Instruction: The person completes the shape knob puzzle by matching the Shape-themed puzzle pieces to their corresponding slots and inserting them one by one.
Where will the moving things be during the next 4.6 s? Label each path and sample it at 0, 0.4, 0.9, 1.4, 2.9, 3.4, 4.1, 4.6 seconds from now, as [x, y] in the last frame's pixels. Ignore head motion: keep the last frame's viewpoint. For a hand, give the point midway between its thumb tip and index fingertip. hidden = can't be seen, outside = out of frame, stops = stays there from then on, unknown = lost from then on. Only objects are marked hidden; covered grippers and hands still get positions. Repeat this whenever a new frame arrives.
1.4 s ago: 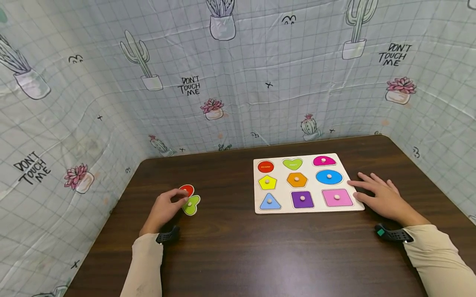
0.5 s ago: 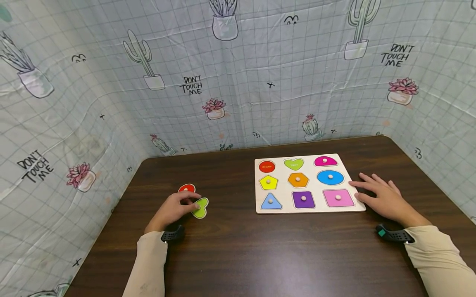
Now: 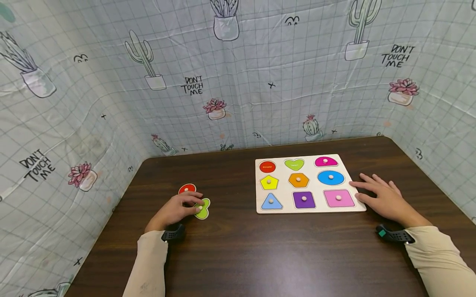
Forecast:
green heart puzzle piece: [202, 209] [205, 207] [208, 202] [214, 197] [237, 184] [250, 174] [266, 164] [274, 159]
left hand: [205, 207] [208, 205] [211, 200] [216, 195] [239, 183] [252, 173] [267, 163] [276, 159]

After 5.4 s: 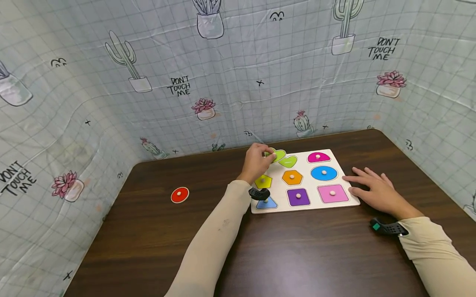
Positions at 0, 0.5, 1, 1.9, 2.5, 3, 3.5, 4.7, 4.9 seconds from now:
green heart puzzle piece: [276, 155] [279, 154] [283, 156] [289, 162] stops
left hand: [276, 154] [279, 153] [283, 154] [288, 160] stops

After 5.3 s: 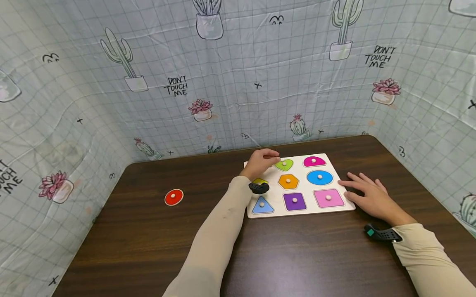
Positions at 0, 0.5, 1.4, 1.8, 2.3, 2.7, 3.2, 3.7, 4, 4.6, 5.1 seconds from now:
left hand: [280, 157] [273, 158] [258, 168] [248, 172] [232, 177] [205, 175] [187, 177] [178, 182] [177, 187] [177, 191] [177, 192]

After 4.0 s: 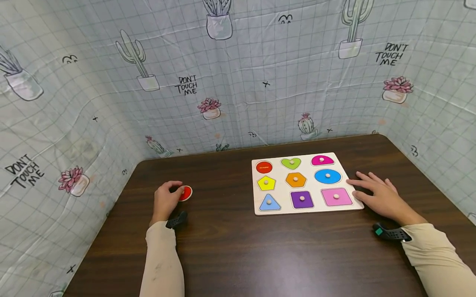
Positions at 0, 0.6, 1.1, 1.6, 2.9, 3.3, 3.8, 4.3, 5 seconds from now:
red circle puzzle piece: [184, 193] [184, 193] [184, 193] [182, 190] [193, 183] [201, 181] [206, 177] [225, 173] [237, 171]
left hand: [186, 184] [186, 188] [186, 189] [184, 186] [195, 181] [203, 179] [209, 174] [227, 169] [238, 168]

